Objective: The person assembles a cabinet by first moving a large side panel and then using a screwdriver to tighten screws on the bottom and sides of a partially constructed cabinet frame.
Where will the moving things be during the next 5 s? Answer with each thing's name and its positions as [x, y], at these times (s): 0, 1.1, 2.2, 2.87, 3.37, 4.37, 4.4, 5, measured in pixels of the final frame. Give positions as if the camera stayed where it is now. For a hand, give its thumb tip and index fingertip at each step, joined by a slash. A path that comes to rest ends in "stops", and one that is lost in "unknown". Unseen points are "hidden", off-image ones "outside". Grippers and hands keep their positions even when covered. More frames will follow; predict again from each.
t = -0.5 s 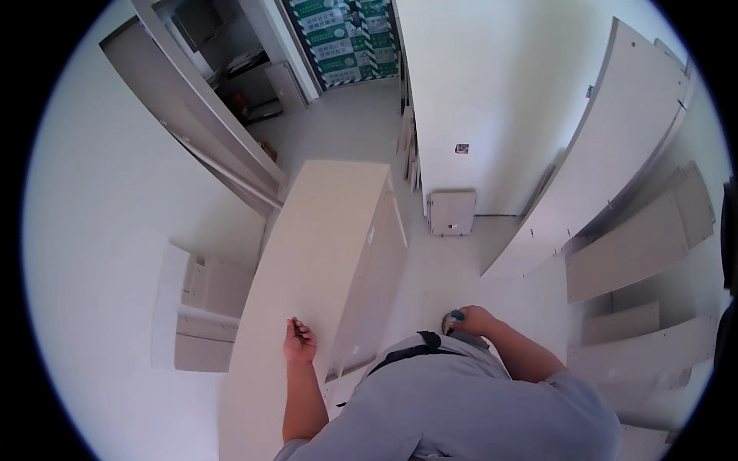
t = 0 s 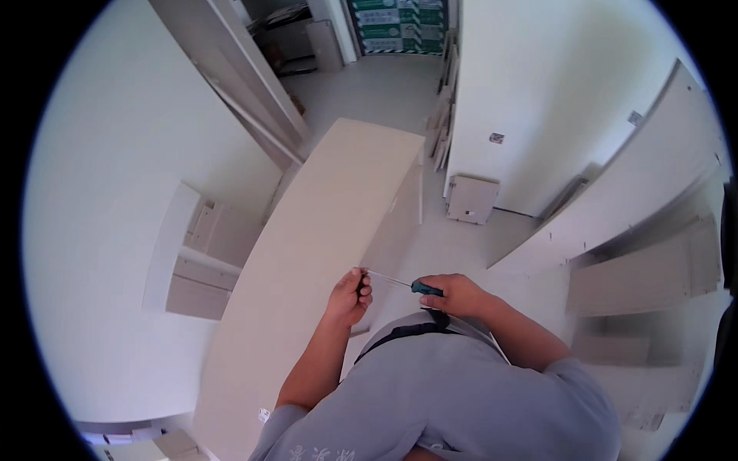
teal-handled screwdriver: [415, 287] [467, 206] [462, 196] [451, 201] [437, 186] [430, 186] [432, 185] [455, 226]
handful of dark cam lock fasteners: [361, 288] [427, 192] hidden hidden hidden [362, 202] [362, 200] [402, 229]
left hand: [354, 267]/[365, 271] [423, 176]/[426, 182] [409, 170]/[417, 174] [411, 169]/[422, 170] [354, 185]/[361, 196] [361, 184]/[368, 197] [360, 184]/[367, 195] [395, 214]/[403, 222]
right hand: [425, 301]/[421, 286] [482, 216]/[473, 214] [476, 206]/[470, 198] [460, 215]/[462, 200] [446, 200]/[446, 187] [438, 201]/[440, 201] [438, 200]/[440, 200] [467, 238]/[463, 232]

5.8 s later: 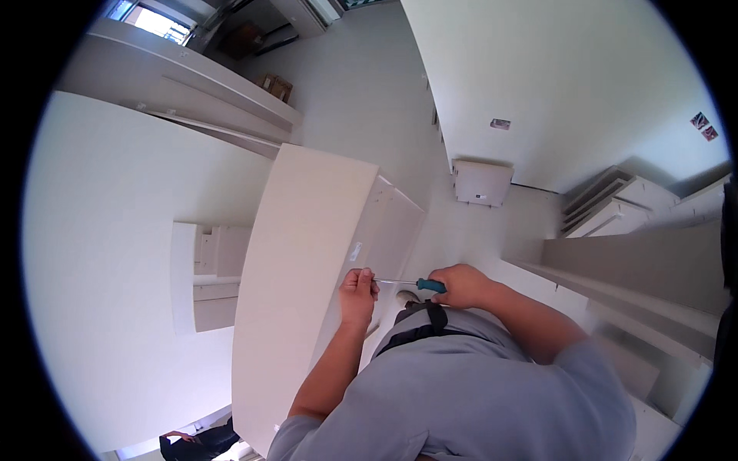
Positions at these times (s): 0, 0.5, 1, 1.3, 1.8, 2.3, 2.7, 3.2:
teal-handled screwdriver: [421, 284] [419, 276] [421, 228] [411, 210] [411, 204] [426, 211] [442, 206] [456, 203]
small dark cam lock fastener: hidden hidden [379, 206] [374, 191] hidden hidden hidden hidden
left hand: [363, 267]/[370, 276] [372, 268]/[374, 264] [306, 272]/[303, 266] [303, 275]/[300, 269] [315, 277]/[312, 274] [295, 184]/[286, 178] [297, 144]/[299, 154] [300, 142]/[303, 152]
right hand: [434, 301]/[434, 288] [435, 290]/[430, 273] [430, 242]/[431, 227] [419, 223]/[421, 210] [421, 211]/[421, 200] [432, 225]/[434, 210] [442, 217]/[446, 207] [450, 214]/[460, 206]

